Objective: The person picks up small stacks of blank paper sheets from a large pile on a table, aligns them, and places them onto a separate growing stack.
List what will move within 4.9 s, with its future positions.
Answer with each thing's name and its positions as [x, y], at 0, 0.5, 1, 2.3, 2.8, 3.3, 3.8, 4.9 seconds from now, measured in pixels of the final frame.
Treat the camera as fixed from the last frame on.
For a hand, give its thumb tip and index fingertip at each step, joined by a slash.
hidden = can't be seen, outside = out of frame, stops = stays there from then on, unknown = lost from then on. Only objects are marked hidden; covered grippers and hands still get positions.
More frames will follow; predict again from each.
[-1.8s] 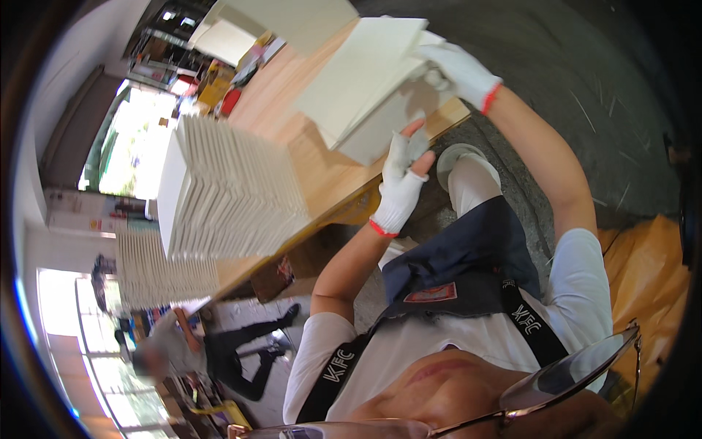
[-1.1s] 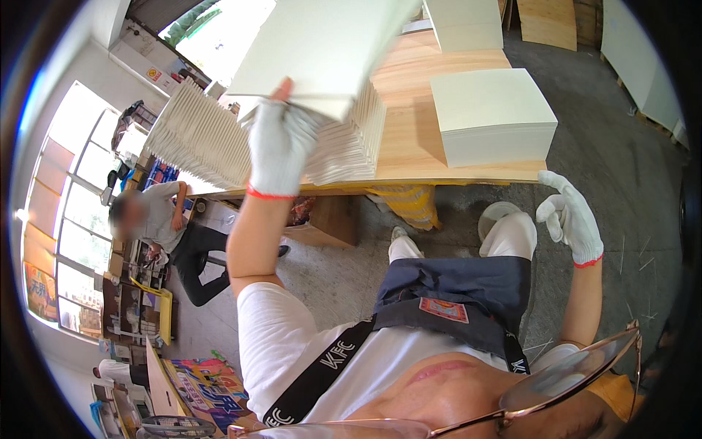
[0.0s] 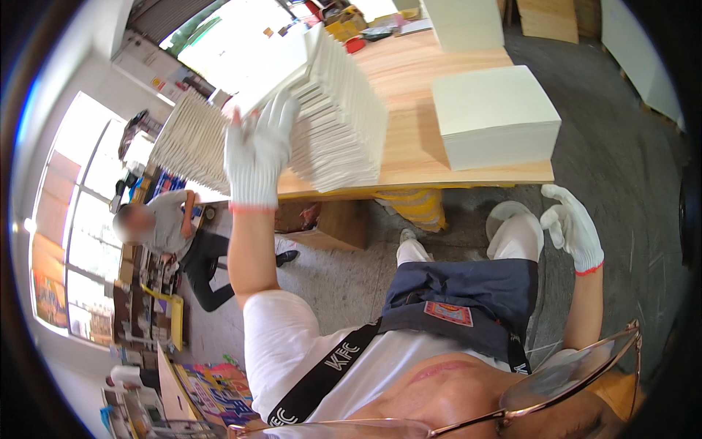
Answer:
left hand: [235, 110]/[259, 97] [505, 97]/[511, 89] [517, 108]/[524, 99] [523, 117]/[524, 103] [521, 98]/[531, 88] [523, 114]/[524, 102] stops
right hand: [563, 189]/[544, 189] [537, 107]/[555, 122] [539, 85]/[542, 103] [541, 91]/[541, 93] [543, 110]/[556, 117] [544, 92]/[544, 102] [550, 95]/[555, 111] [545, 95]/[544, 105]

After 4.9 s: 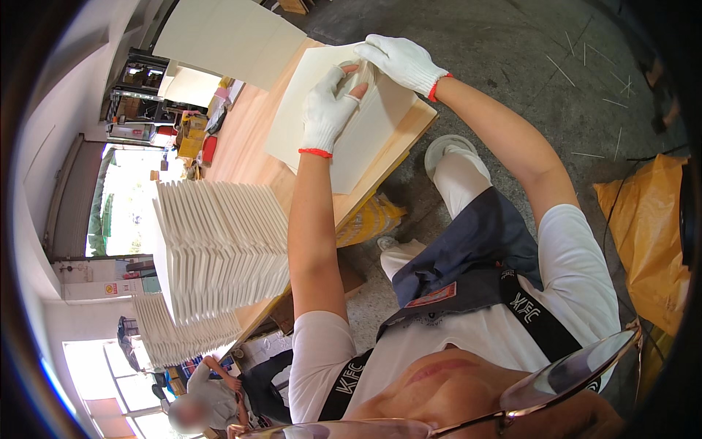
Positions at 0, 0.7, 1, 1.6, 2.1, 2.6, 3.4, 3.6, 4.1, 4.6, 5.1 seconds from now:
small bunch of blank paper sheets: [310, 108] [311, 106] [312, 105] [313, 106] [314, 104] [309, 109] [230, 195] [135, 247] [147, 253] [154, 254] [154, 254]
left hand: [359, 86]/[354, 70] [362, 87]/[355, 72] [354, 83]/[355, 68] [351, 80]/[359, 68] [365, 90]/[355, 71] [371, 100]/[354, 75] [213, 276]/[207, 252] [147, 290]/[147, 274] [155, 268]/[153, 261] [152, 282]/[156, 263] [310, 139]/[306, 117]
right hand: [361, 49]/[372, 56] [364, 50]/[373, 55] [365, 49]/[376, 55] [370, 67]/[378, 56] [369, 51]/[383, 60] [352, 60]/[354, 74] [446, 77]/[423, 96] [437, 97]/[418, 115] [442, 99]/[425, 120] [441, 102]/[425, 122] [401, 70]/[409, 60]

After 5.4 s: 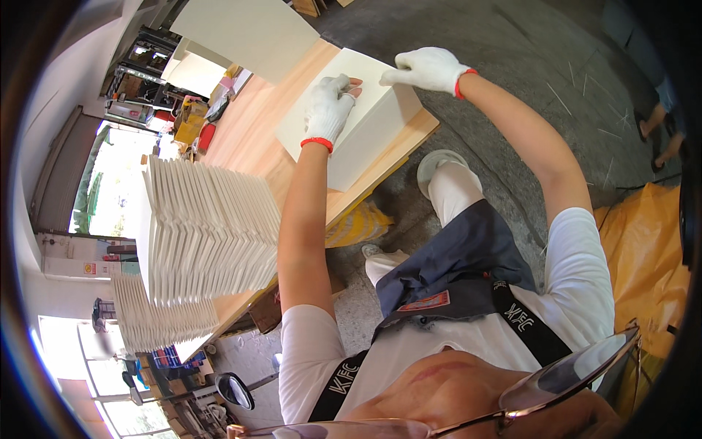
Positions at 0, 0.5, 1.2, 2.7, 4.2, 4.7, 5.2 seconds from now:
left hand: [354, 91]/[355, 84] [358, 90]/[363, 78] [365, 84]/[359, 66] [365, 89]/[368, 75] [373, 86]/[368, 66] [373, 90]/[371, 73] [373, 85]/[367, 69]
right hand: [386, 78]/[414, 77] [364, 53]/[379, 63] [373, 59]/[373, 55] [372, 55]/[382, 59] [383, 78]/[399, 68] [379, 57]/[385, 65] [388, 68]/[379, 60]

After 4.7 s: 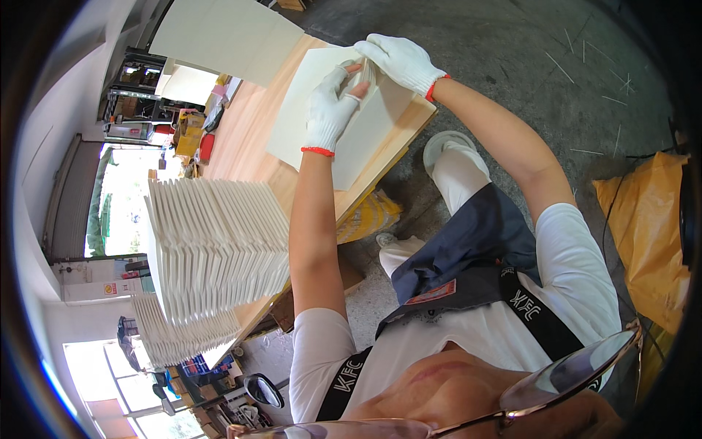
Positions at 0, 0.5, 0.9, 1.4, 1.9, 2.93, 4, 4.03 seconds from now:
small bunch of blank paper sheets: [310, 108] [310, 108] [310, 107] [309, 108] [311, 106] [310, 112] [127, 257] [129, 256]
left hand: [360, 83]/[356, 66] [359, 79]/[351, 62] [363, 83]/[358, 67] [364, 85]/[360, 69] [356, 80]/[365, 71] [379, 109]/[358, 78] [130, 275]/[134, 263] [132, 273]/[136, 261]
right hand: [362, 49]/[370, 55] [374, 57]/[364, 50] [371, 57]/[364, 51] [371, 53]/[369, 51] [375, 61]/[383, 55] [357, 63]/[359, 76] [440, 112]/[422, 131] [441, 112]/[423, 131]

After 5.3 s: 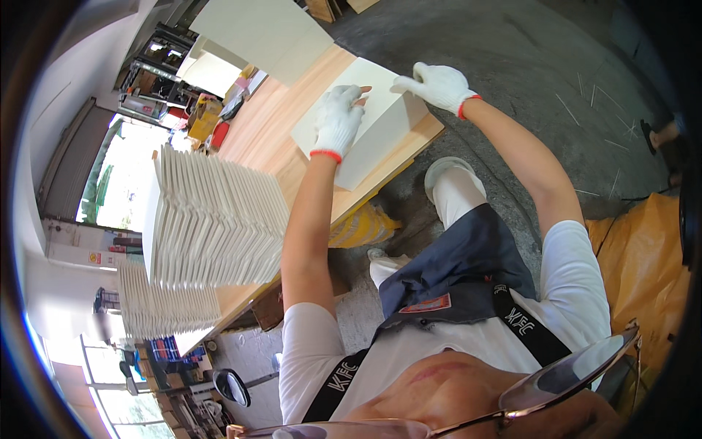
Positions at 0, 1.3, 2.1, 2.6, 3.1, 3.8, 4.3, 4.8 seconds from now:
left hand: [364, 104]/[366, 90] [375, 90]/[378, 70] [374, 91]/[376, 76] [382, 98]/[381, 85] [378, 92]/[381, 78] [388, 104]/[393, 80] [382, 95]/[382, 80] [386, 100]/[382, 82]
right hand: [402, 82]/[422, 83] [395, 73]/[388, 67] [402, 82]/[419, 82] [388, 68]/[394, 74] [394, 72]/[393, 72] [405, 71]/[410, 68] [392, 79]/[402, 77] [393, 69]/[395, 73]

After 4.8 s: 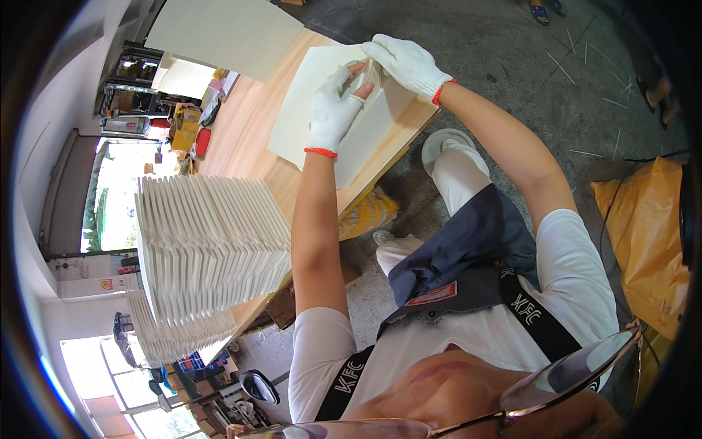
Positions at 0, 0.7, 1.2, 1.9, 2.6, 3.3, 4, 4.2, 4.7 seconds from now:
small bunch of blank paper sheets: [313, 106] [314, 107] [313, 106] [316, 106] [318, 105] [320, 105] [362, 135] [348, 152] [113, 250]
left hand: [367, 87]/[359, 66] [371, 88]/[363, 70] [366, 83]/[368, 69] [373, 89]/[367, 74] [360, 81]/[362, 57] [371, 87]/[370, 59] [327, 196]/[347, 175] [322, 216]/[320, 191] [124, 266]/[125, 254]
right hand: [369, 50]/[372, 53] [372, 51]/[372, 50] [378, 52]/[367, 46] [375, 51]/[386, 56] [373, 51]/[384, 58] [381, 44]/[391, 47] [428, 89]/[424, 95] [450, 97]/[434, 112] [444, 121]/[423, 135]

